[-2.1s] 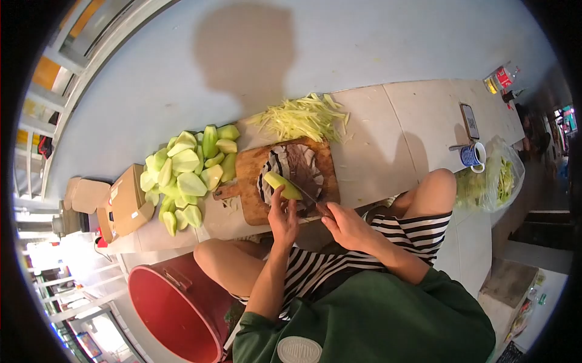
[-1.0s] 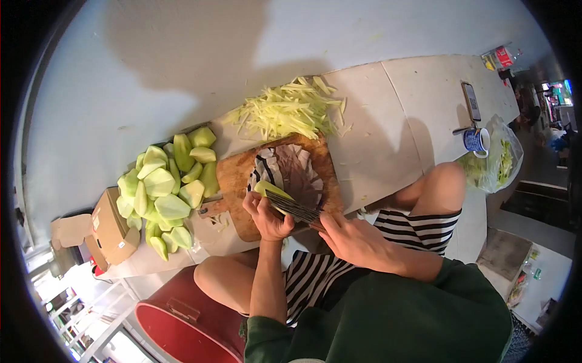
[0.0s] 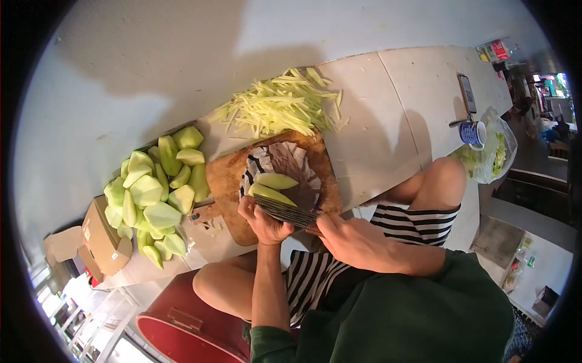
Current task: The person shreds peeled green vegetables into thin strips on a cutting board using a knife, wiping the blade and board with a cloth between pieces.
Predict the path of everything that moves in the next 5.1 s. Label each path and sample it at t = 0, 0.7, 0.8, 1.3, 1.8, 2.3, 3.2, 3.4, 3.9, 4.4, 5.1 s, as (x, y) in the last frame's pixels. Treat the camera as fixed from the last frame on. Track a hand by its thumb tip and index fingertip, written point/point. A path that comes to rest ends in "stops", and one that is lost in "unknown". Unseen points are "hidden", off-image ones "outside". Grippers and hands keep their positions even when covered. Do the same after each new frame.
cleaver with wooden handle: (286, 212) (278, 199) (277, 200) (284, 210) (281, 209) (276, 200) (280, 200) (278, 206) (282, 217) (277, 202) (282, 214)
right hand: (326, 236)/(329, 224) (317, 218)/(317, 209) (318, 222)/(318, 213) (321, 234)/(326, 223) (322, 236)/(324, 222) (310, 217)/(313, 204) (311, 222)/(313, 207) (313, 231)/(310, 211) (324, 244)/(326, 229) (311, 223)/(312, 210) (323, 241)/(325, 226)

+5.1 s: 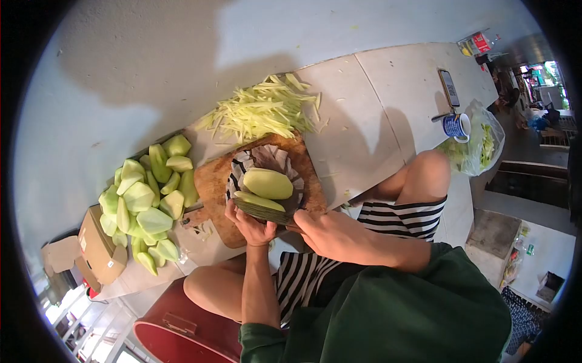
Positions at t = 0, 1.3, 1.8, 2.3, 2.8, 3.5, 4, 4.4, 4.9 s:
cleaver with wooden handle: (264, 211) (262, 199) (270, 195) (334, 196) (343, 205) (327, 210) (279, 194) (255, 201) (254, 199)
large peeled green vegetable piece: (263, 193) (263, 191) (263, 190) (278, 187) (279, 195) (266, 202) (264, 199) (257, 188) (255, 189)
left hand: (278, 217)/(242, 198) (274, 209)/(245, 198) (275, 205)/(247, 197) (300, 195)/(273, 169) (293, 199)/(277, 179) (262, 223)/(251, 207) (270, 222)/(265, 202) (271, 213)/(270, 196) (273, 213)/(265, 200)
right hand: (305, 236)/(306, 221) (293, 214)/(294, 201) (301, 214)/(305, 201) (354, 222)/(362, 212) (360, 229)/(368, 219) (344, 234)/(352, 225) (299, 210)/(309, 200) (288, 215)/(293, 200) (289, 206)/(295, 194)

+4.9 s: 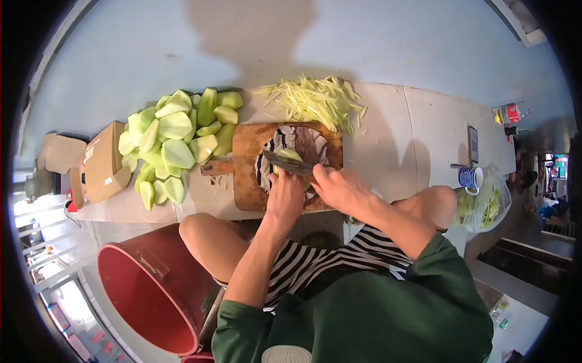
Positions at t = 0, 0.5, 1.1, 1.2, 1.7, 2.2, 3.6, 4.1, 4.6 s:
cleaver with wooden handle: (288, 163) (298, 162) (297, 166) (291, 166) (293, 167) (297, 169) (300, 178) (299, 176) (301, 182)
left hand: (296, 187)/(293, 173) (297, 188)/(293, 175) (295, 190)/(293, 177) (294, 190)/(293, 177) (292, 191)/(294, 175) (292, 192)/(293, 173) (286, 196)/(293, 172) (286, 196)/(293, 171) (292, 198)/(295, 175)
right hand: (317, 181)/(325, 173) (320, 178)/(328, 171) (318, 185)/(326, 176) (316, 187)/(326, 179) (317, 186)/(326, 178) (318, 181)/(325, 173) (320, 192)/(328, 185) (315, 191)/(323, 184) (318, 199)/(326, 191)

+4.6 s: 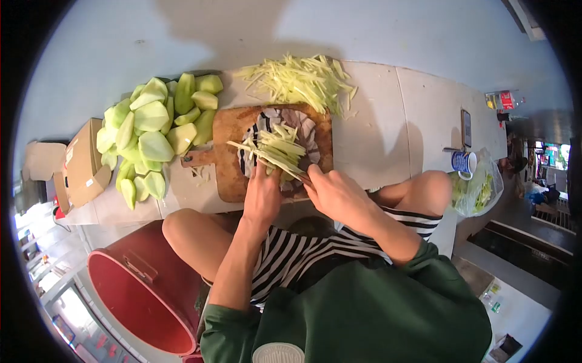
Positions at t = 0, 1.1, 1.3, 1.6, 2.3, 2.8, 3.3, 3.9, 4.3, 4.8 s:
cleaver with wooden handle: (288, 171) (281, 174) (281, 175) (282, 176) (280, 175) (280, 176) stops
left hand: (280, 187)/(282, 162) (272, 188)/(278, 169) (272, 188)/(278, 172) (273, 186)/(279, 170) (270, 184)/(275, 174) (270, 185)/(275, 174) (270, 185)/(275, 176) (270, 185)/(274, 176) (269, 183)/(272, 175) (267, 183)/(270, 177)
right hand: (307, 189)/(316, 179) (301, 191)/(310, 179) (303, 192)/(311, 181) (303, 193)/(311, 179) (301, 195)/(309, 185) (298, 193)/(307, 184) (301, 201)/(308, 193) (297, 196)/(305, 187) (294, 197)/(303, 189) (294, 200)/(304, 192)

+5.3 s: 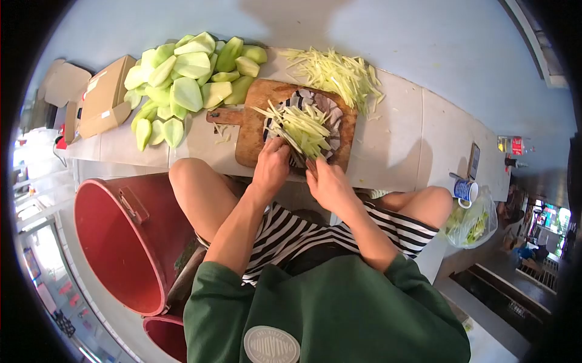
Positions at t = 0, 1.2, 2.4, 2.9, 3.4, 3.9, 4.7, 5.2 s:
cleaver with wooden handle: (296, 152) (368, 100) (398, 125) (396, 120) (398, 122) (389, 124) (380, 115) (362, 108)
round striped cloth: (306, 106) (306, 106) (311, 125) (325, 101) (304, 57) (263, 104) (316, 96) (325, 118)
large peeled green vegetable piece: (301, 128) (315, 135) (309, 129) (344, 92) hidden hidden hidden hidden
left hand: (286, 152)/(290, 147) (295, 112)/(300, 97) (290, 139)/(297, 140) (317, 92)/(324, 87) (271, 49)/(291, 43) (295, 93)/(298, 99) (272, 101)/(281, 89) (378, 114)/(379, 117)
right hand: (310, 176)/(319, 171) (370, 139)/(377, 144) (397, 145)/(398, 152) (396, 144)/(396, 149) (396, 143)/(397, 149) (389, 147)/(390, 153) (382, 146)/(388, 142) (370, 146)/(377, 127)

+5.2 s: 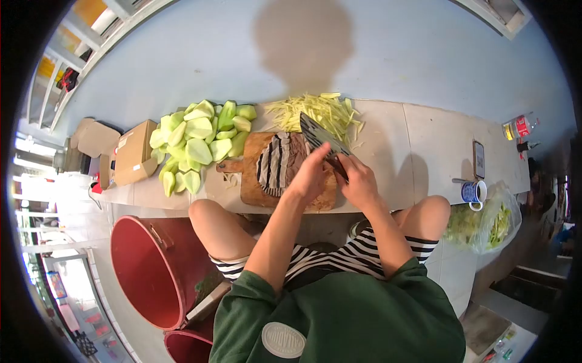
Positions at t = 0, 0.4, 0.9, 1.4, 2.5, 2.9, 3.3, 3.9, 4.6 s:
cleaver with wooden handle: (323, 141) (337, 138) (348, 147) (348, 143) (320, 155) (300, 173) (301, 177) (293, 180) (294, 182)
small peeled green vegetable wedge: (242, 123) (242, 123) (242, 123) (242, 123) (276, 145) (292, 175) stops
left hand: (326, 142)/(338, 144) (287, 86)/(324, 107) (322, 159)/(346, 146) (295, 127)/(319, 103) (271, 142)/(276, 140) (288, 171)/(283, 168) (285, 175)/(281, 168) stops
right hand: (338, 171)/(340, 153) (347, 169)/(349, 152) (347, 169)/(348, 155) (353, 168)/(354, 153) (333, 175)/(339, 173) (310, 194)/(317, 191) (308, 197)/(314, 190) (303, 201)/(311, 193) (303, 199)/(311, 192)

